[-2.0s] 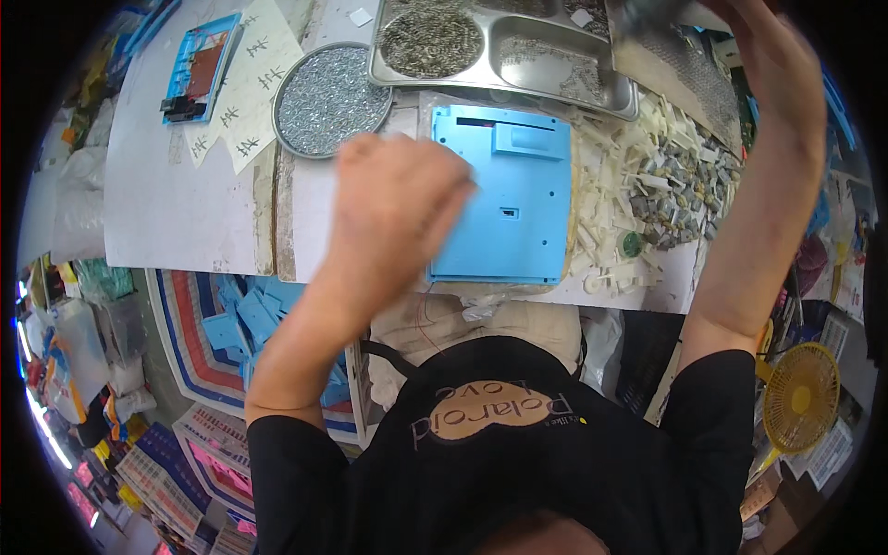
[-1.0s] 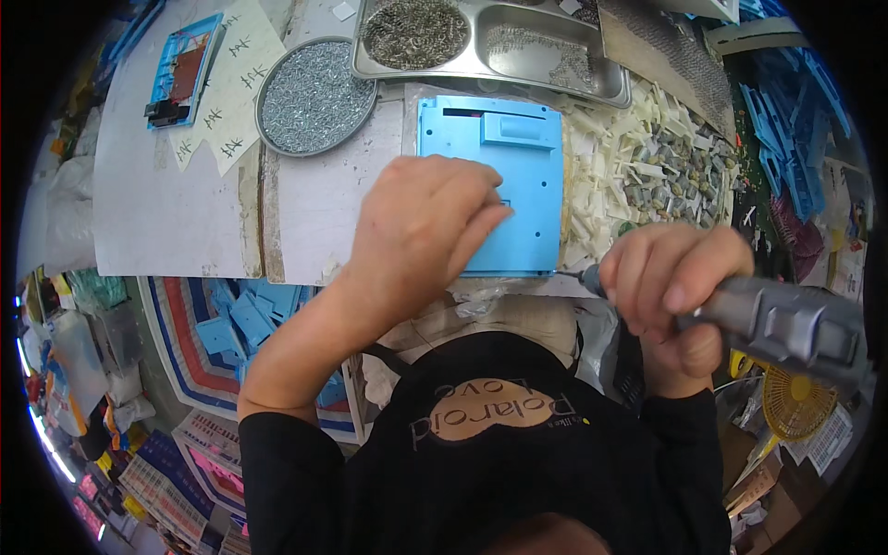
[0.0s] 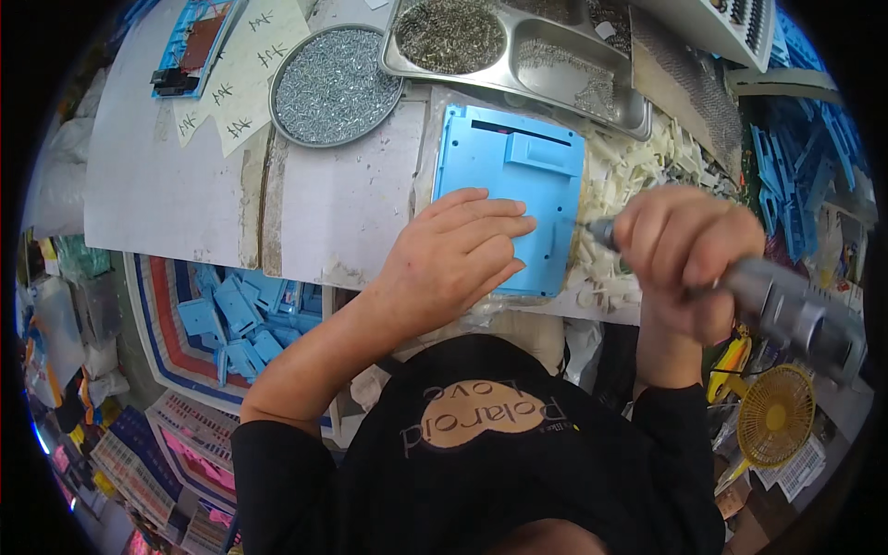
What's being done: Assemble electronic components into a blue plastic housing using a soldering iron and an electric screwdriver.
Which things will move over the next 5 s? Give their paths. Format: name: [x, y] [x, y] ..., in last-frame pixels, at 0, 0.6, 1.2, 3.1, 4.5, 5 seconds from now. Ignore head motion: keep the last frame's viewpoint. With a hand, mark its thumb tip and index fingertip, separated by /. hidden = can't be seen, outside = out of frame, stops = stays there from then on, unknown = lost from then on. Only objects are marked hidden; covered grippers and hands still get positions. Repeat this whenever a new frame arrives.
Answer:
gray electric screwdriver: [742, 284] [733, 133] [765, 163] [587, 0] [624, 44] [663, 308]
left hand: [515, 265]/[500, 254] [514, 268]/[501, 257] [523, 250]/[516, 239] [352, 91]/[338, 94] [388, 145]/[383, 140] [425, 229]/[425, 223]
right hand: [682, 323]/[680, 278] [668, 121]/[658, 122] [753, 166]/[713, 110] [474, 9]/[482, 33] [712, 83]/outside [785, 534]/[716, 337]

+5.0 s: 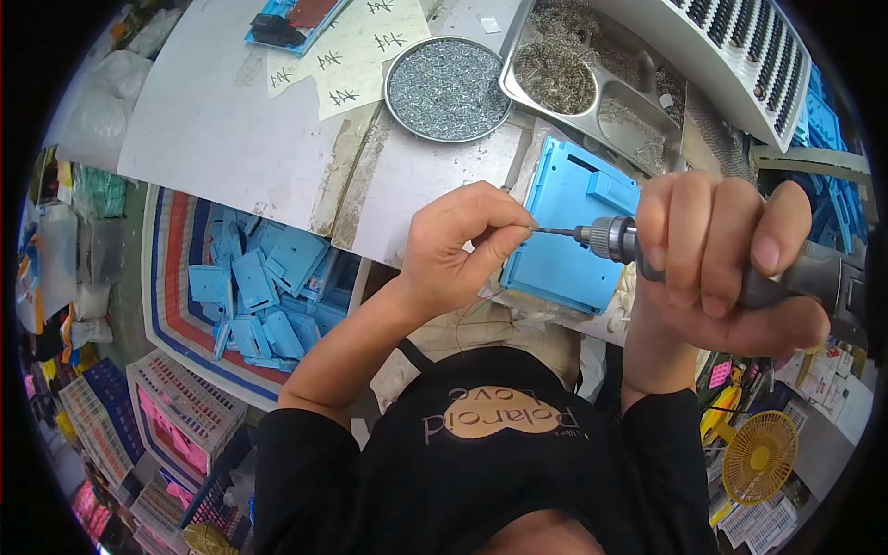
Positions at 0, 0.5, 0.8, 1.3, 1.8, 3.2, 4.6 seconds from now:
gray electric screwdriver: [742, 264] [717, 230] [701, 222] [686, 265] [681, 321] [734, 381] [809, 327]
closed blue plastic housing: [576, 226] [576, 226] [576, 226] [576, 226] [576, 226] [576, 226] [559, 131]
left hand: [522, 233]/[528, 227] [515, 248]/[521, 237] [475, 208]/[465, 202] [500, 257]/[498, 251] [499, 274]/[500, 263] [567, 270]/[588, 256] [492, 113]/[490, 63]
right hand: [816, 384]/[765, 265] [749, 278]/[654, 206] [600, 234]/[591, 209] [667, 301]/[613, 247] [665, 359]/[626, 290] [660, 407]/[663, 352] [829, 333]/[817, 289]

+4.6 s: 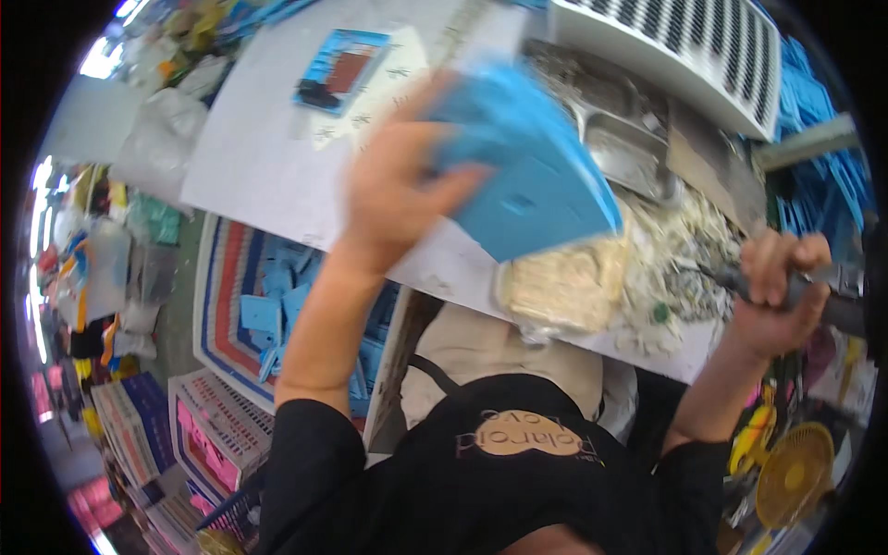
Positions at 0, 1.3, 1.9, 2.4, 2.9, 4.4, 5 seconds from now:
gray electric screwdriver: [794, 291] [700, 73] stops
open blue housing with circuit board: [341, 71] [426, 51] [579, 260] [563, 251] [563, 251] [563, 251] [548, 272]
left hand: [465, 158]/[453, 120] [397, 103]/[394, 83] [504, 255]/[525, 247] [498, 252]/[517, 234] [550, 341]/[587, 318] [503, 271]/[486, 276] [476, 263]/[477, 241]
right hand: [823, 293]/[798, 251] [659, 241]/[611, 250] [616, 256]/[632, 220] [596, 266]/[592, 245] [599, 262]/[587, 246] [602, 325]/[612, 330] [597, 340]/[609, 348]

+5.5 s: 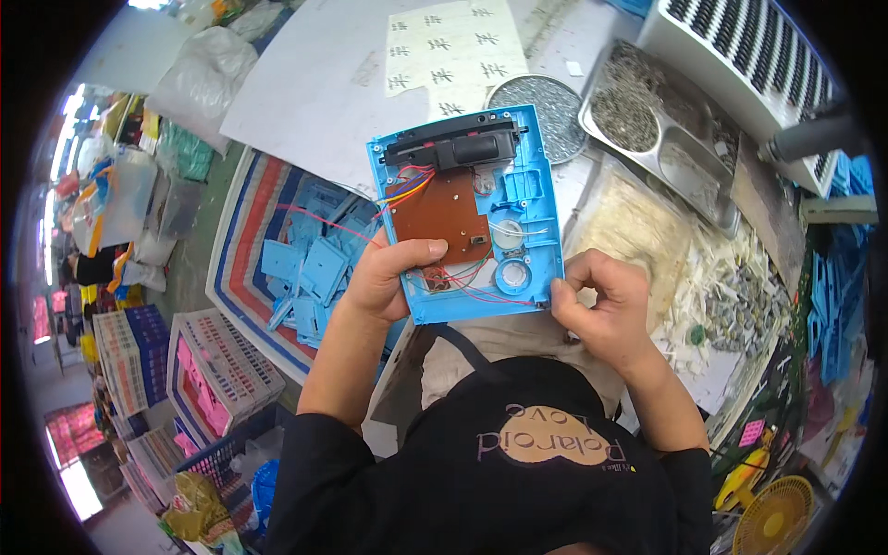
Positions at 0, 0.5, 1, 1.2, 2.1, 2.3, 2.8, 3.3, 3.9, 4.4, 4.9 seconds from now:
open blue housing with circuit board: [466, 215] [264, 96] [238, 49] [241, 72] [629, 251] stops
left hand: [434, 249]/[450, 197] [268, 128]/[262, 104] [225, 86]/[220, 50] [252, 88]/[248, 67] [587, 289]/[559, 287] [567, 306]/[551, 297] [551, 300]/[542, 291] [531, 333]/[530, 326] [547, 307]/[559, 296] [548, 311]/[559, 301] [552, 310]/[564, 296]
right hand: [552, 287]/[564, 291] [633, 267]/[630, 266] [624, 282]/[626, 283] [632, 286]/[631, 288] [653, 307]/[659, 304] [655, 314]/[661, 310] [629, 317]/[639, 293] [567, 306]/[578, 287] [802, 226]/[803, 222] [779, 89]/[780, 82] [657, 305]/[664, 291]

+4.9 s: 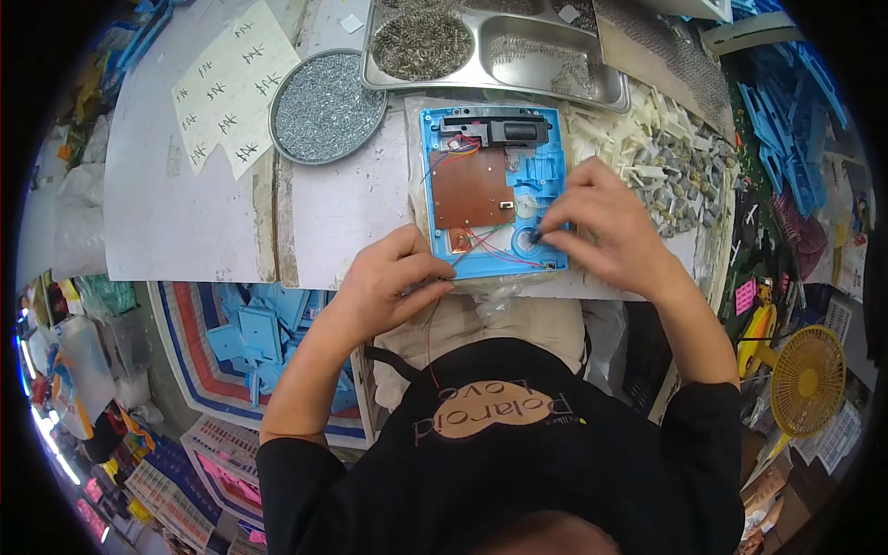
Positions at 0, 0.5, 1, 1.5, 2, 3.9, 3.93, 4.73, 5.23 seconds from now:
small white plastic piece: hidden hidden hidden [700, 228] [675, 227] [555, 216] [551, 215] [540, 212] [540, 212]
left hand: [444, 293]/[447, 275] [439, 290]/[443, 275] [459, 208]/[463, 191] [548, 54]/[542, 47] [532, 45]/[530, 34] [487, 199]/[481, 195] [489, 199]/[482, 194] [475, 208]/[474, 194] [564, 171]/[572, 146]
right hand: [560, 234]/[558, 217] [546, 247]/[541, 230] [606, 141]/[610, 131] [678, 226]/[680, 209] [663, 245]/[672, 215] [575, 235]/[575, 205] [571, 233]/[569, 204] [644, 182]/[639, 157] [663, 241]/[668, 198]

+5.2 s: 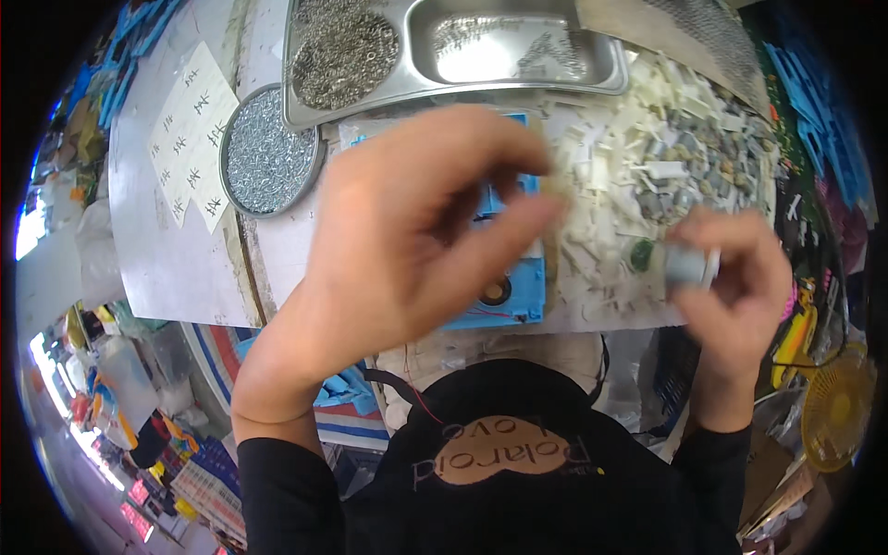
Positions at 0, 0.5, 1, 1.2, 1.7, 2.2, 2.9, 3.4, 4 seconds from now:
small silver motor: [688, 266] [640, 301] [698, 313] [705, 311] [658, 256] [656, 256] [706, 240] [712, 262] [675, 262]
left hand: [520, 210]/[529, 170] [615, 326]/[640, 273] [692, 46]/[682, 34] [693, 47]/[682, 36] [661, 205]/[678, 175] [525, 320]/[533, 306] [566, 273]/[575, 267] [581, 238]/[574, 234] [526, 243]/[531, 251]
right hand: [672, 294]/[686, 225] [663, 323]/[635, 236] [697, 350]/[687, 270] [699, 345]/[698, 271] [664, 274]/[661, 236] [649, 285]/[652, 230] [699, 266]/[710, 201] [698, 288]/[714, 227] [659, 295]/[679, 221]

